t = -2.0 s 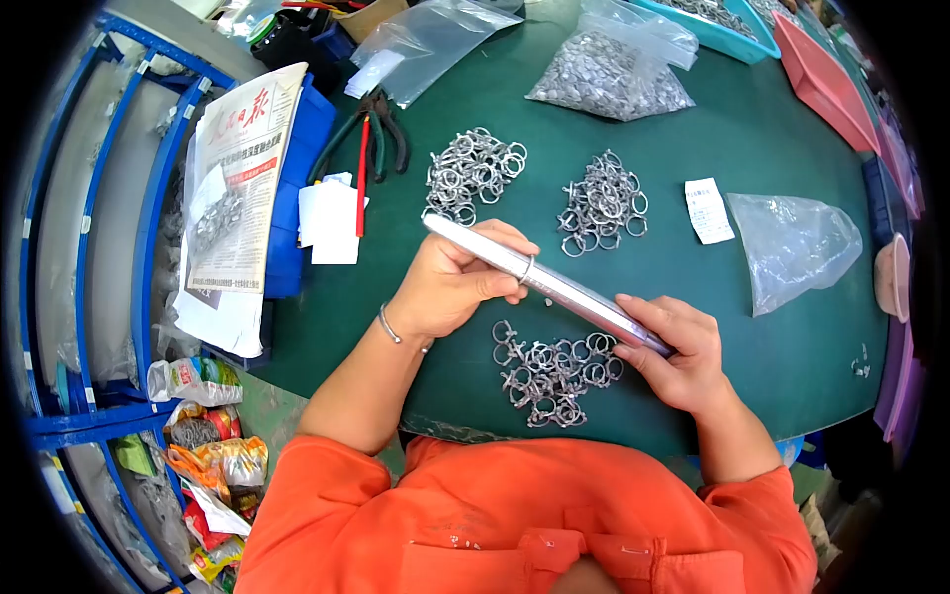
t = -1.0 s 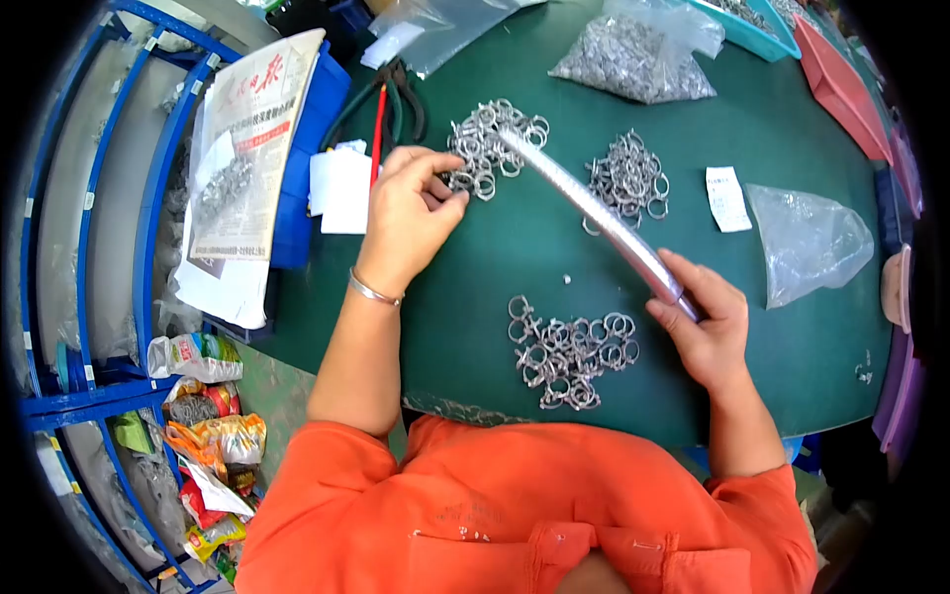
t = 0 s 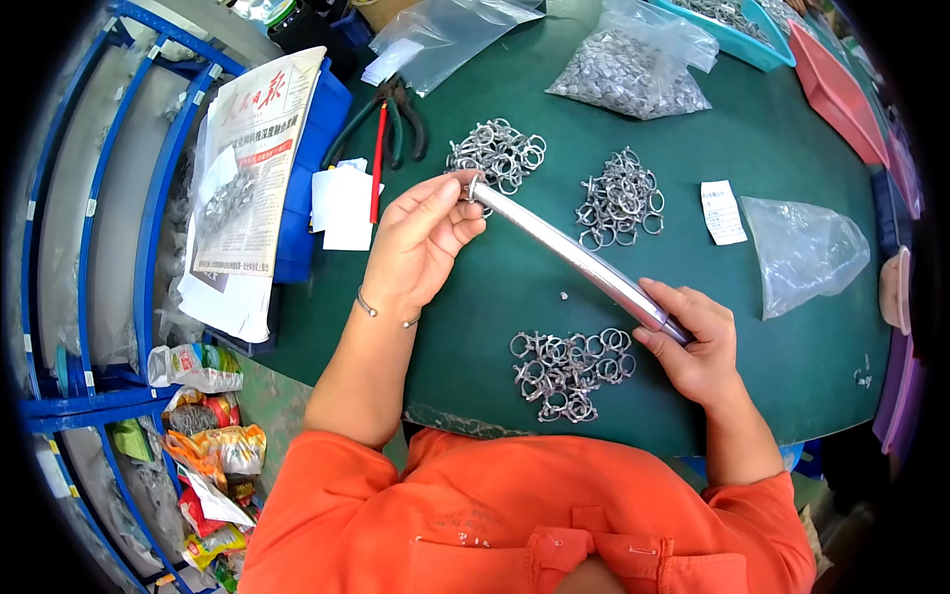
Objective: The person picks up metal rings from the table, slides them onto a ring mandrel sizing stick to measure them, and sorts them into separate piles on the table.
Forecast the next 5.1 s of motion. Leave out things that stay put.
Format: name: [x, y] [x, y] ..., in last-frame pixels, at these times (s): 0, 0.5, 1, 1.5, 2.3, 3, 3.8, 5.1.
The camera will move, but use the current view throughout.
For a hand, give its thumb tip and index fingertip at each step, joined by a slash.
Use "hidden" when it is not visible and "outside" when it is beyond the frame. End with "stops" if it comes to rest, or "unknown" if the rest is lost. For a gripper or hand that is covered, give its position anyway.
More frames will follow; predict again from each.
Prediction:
silver ring mandrel sizing stick: [582, 258] [570, 277] [608, 230] [603, 234] [575, 266] [591, 253] [590, 251] [573, 264]
silver metal ring: [472, 189] [548, 260] [477, 211] hidden hidden hidden hidden hidden
silver metal ring: hidden hidden [521, 346] [535, 343] [526, 231] [453, 184] hidden hidden
silver metal ring: hidden hidden hidden hidden [520, 304] [520, 304] [470, 186] [547, 248]
left hand: [450, 188]/[470, 169] [543, 277]/[549, 243] [475, 215]/[462, 203] [537, 347]/[534, 335] [515, 246]/[520, 209] [459, 199]/[448, 168] [449, 181]/[470, 168] [538, 259]/[539, 218]
right hand: [642, 332]/[647, 281] [640, 342]/[641, 293] [652, 315]/[663, 264] [648, 318]/[659, 268] [639, 337]/[642, 288] [645, 330]/[650, 278] [644, 328]/[652, 275] [632, 348]/[638, 291]

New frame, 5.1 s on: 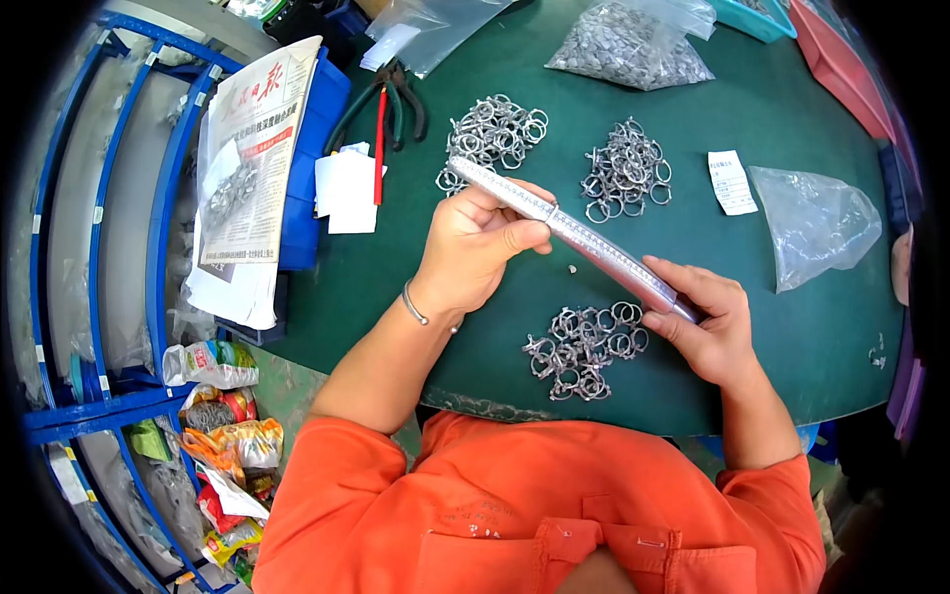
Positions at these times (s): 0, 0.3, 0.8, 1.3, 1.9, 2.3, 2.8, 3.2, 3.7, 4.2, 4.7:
silver ring mandrel sizing stick: [579, 235] [587, 234] [628, 193] [641, 189] [634, 188] [631, 193] [623, 194] [609, 208] [581, 239] [603, 215] [612, 210]
silver metal ring: [551, 217] [455, 150] hidden hidden hidden hidden hidden hidden hidden hidden hidden
bunch of silver metal rings: [580, 349] [580, 349] [597, 359] [551, 305] [549, 312] [547, 316] stops
silver metal ring: hidden hidden hidden hidden [599, 258] [599, 258] [596, 253] [495, 151] [562, 221] [461, 152] hidden
left hand: [541, 229]/[542, 188] [453, 156]/[455, 141] [589, 411]/[630, 362] [567, 310]/[591, 293] [588, 353]/[605, 336] [589, 349]/[602, 341] [588, 268]/[582, 255] [473, 156]/[495, 149] [554, 241]/[559, 200] [466, 162]/[445, 127] [574, 303]/[578, 274]
right hand: [644, 321]/[647, 261] [657, 310]/[660, 255] [673, 281]/[683, 228] [677, 279]/[689, 226] [673, 280]/[685, 226] [670, 282]/[681, 228] [668, 286]/[679, 231] [663, 296]/[672, 239] [655, 310]/[658, 257] [660, 296]/[666, 241] [662, 292]/[674, 237]

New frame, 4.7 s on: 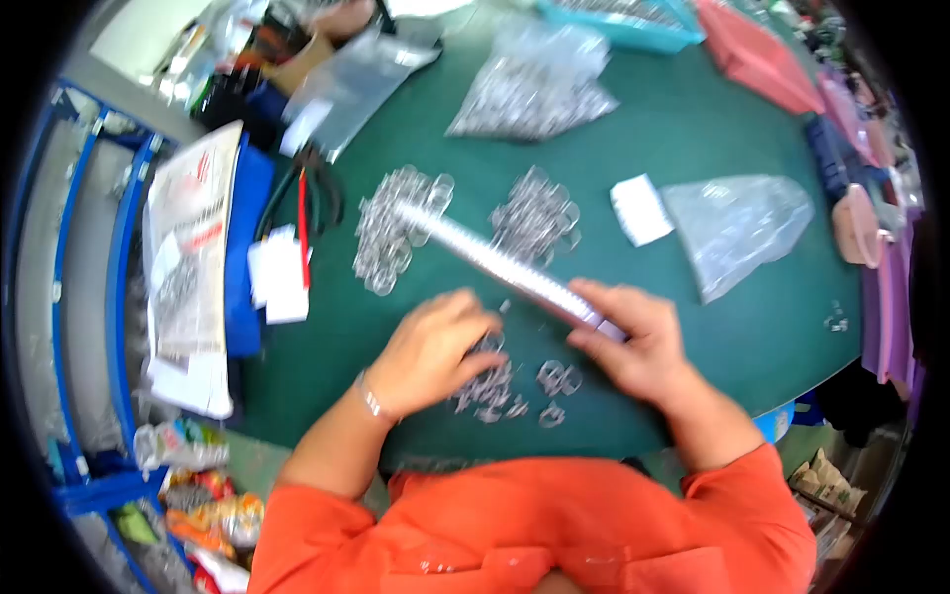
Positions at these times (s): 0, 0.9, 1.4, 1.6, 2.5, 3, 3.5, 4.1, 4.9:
silver ring mandrel sizing stick: [514, 270] [444, 312] [435, 319] [441, 318] [487, 257] [479, 262] [470, 281] [449, 312] [465, 285]
silver metal ring: [491, 339] [308, 269] [421, 313] [416, 312] hidden hidden hidden hidden hidden
silver metal ring: hidden hidden hidden hidden [456, 353] [453, 360] [371, 261] [436, 309] hidden
left hand: [494, 359]/[492, 333] [292, 278]/[304, 244] [420, 340]/[412, 294] [421, 343]/[412, 293] [471, 364]/[467, 345] [451, 362]/[448, 358] [347, 257]/[358, 255] [430, 331]/[423, 287] [298, 276]/[329, 242]
right hand: [575, 336]/[576, 285] [524, 372]/[515, 316] [533, 367]/[516, 323] [536, 364]/[517, 324] [555, 322]/[548, 274] [553, 327]/[545, 278] [550, 344]/[537, 295] [540, 363]/[522, 318] [544, 352]/[531, 301]

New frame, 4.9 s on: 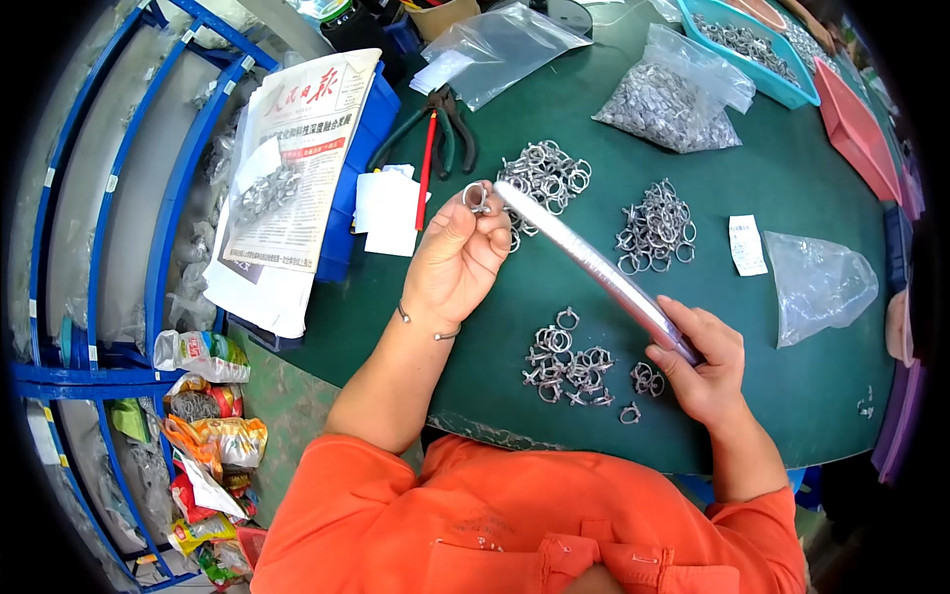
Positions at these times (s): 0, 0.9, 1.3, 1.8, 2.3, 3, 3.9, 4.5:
silver ring mandrel sizing stick: [601, 267] [577, 288] [714, 184] [643, 231] [604, 270] [582, 280] [627, 244] [625, 245]
silver metal ring: [477, 198] [571, 281] [624, 264] hidden hidden hidden hidden hidden
silver metal ring: [567, 319] [567, 319] [567, 319] [561, 267] [504, 191] [568, 268] hidden hidden
left hand: [445, 210]/[483, 185] [567, 297]/[569, 256] [617, 280]/[619, 249] [561, 254]/[568, 242] [479, 197]/[503, 178] [562, 285]/[568, 243] [541, 282]/[541, 264] [559, 284]/[565, 277]
right hand: [653, 350]/[661, 299] [648, 359]/[651, 310] [718, 288]/[734, 242] [676, 325]/[693, 276] [659, 343]/[667, 294] [653, 348]/[658, 303] [662, 331]/[673, 283] [664, 334]/[675, 282]

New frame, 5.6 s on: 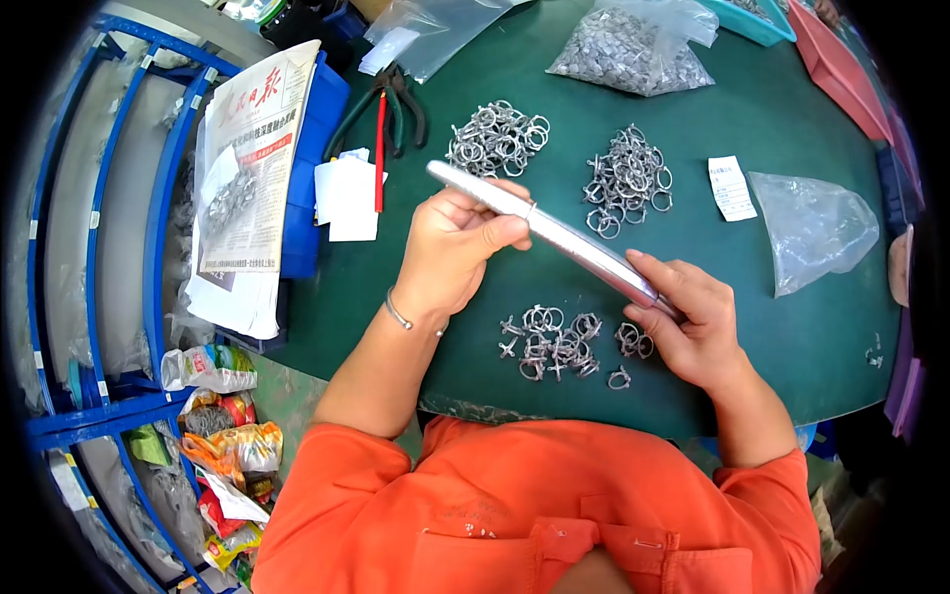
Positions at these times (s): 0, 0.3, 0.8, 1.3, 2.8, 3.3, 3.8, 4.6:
silver ring mandrel sizing stick: [561, 235] [562, 228] [559, 231] [587, 208] [582, 211] [550, 247] [541, 249] [586, 207]
silver metal ring: [530, 215] [532, 209] [534, 211] [441, 183] hidden hidden hidden hidden
silver metal ring: hidden hidden hidden hidden [482, 188] [518, 230] [515, 237] hidden
left hand: [522, 229]/[522, 193] [519, 214]/[523, 180] [518, 214]/[535, 195] [447, 194]/[440, 163] [459, 189]/[478, 171] [514, 248]/[519, 215] [519, 254]/[521, 221] [548, 313]/[550, 292]
right hand: [636, 309]/[635, 254] [627, 316]/[628, 256] [625, 325]/[610, 273] [637, 299]/[640, 245] [636, 296]/[641, 241] [634, 315]/[627, 262] [636, 300]/[624, 261] [639, 291]/[644, 233]

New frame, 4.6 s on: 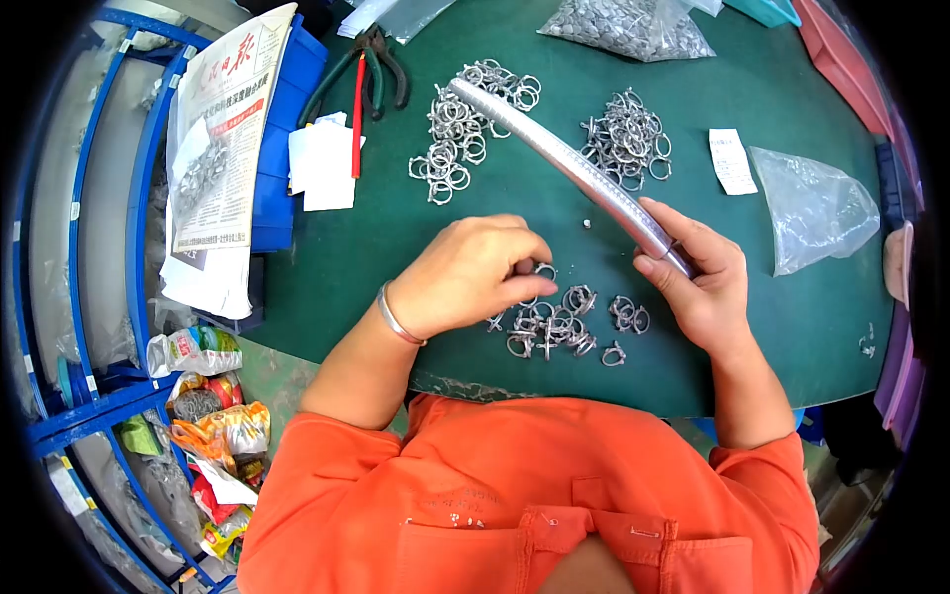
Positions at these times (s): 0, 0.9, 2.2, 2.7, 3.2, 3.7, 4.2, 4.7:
silver ring mandrel sizing stick: [582, 171] [530, 220] [572, 187] [539, 216] [571, 191] [575, 183] [555, 202] [531, 219]
silver metal ring: [543, 273] [509, 205] hidden hidden hidden hidden hidden hidden
silver metal ring: hidden [537, 294] [437, 143] [507, 198] [408, 142] hidden hidden hidden
silver metal ring: hidden hidden hidden hidden hidden [524, 304] [412, 136] [512, 205]
left hand: [539, 284]/[541, 262] [515, 245]/[515, 187] [428, 146]/[445, 127] [509, 224]/[504, 173] [425, 155]/[411, 119] [528, 315]/[525, 298] [380, 146]/[401, 134] [506, 238]/[492, 167]
right hand: [638, 263]/[645, 201] [631, 287]/[626, 235] [639, 271]/[643, 214] [630, 289]/[627, 233] [633, 273]/[636, 216] [635, 268]/[641, 211] [633, 280]/[632, 220] [630, 290]/[625, 237]

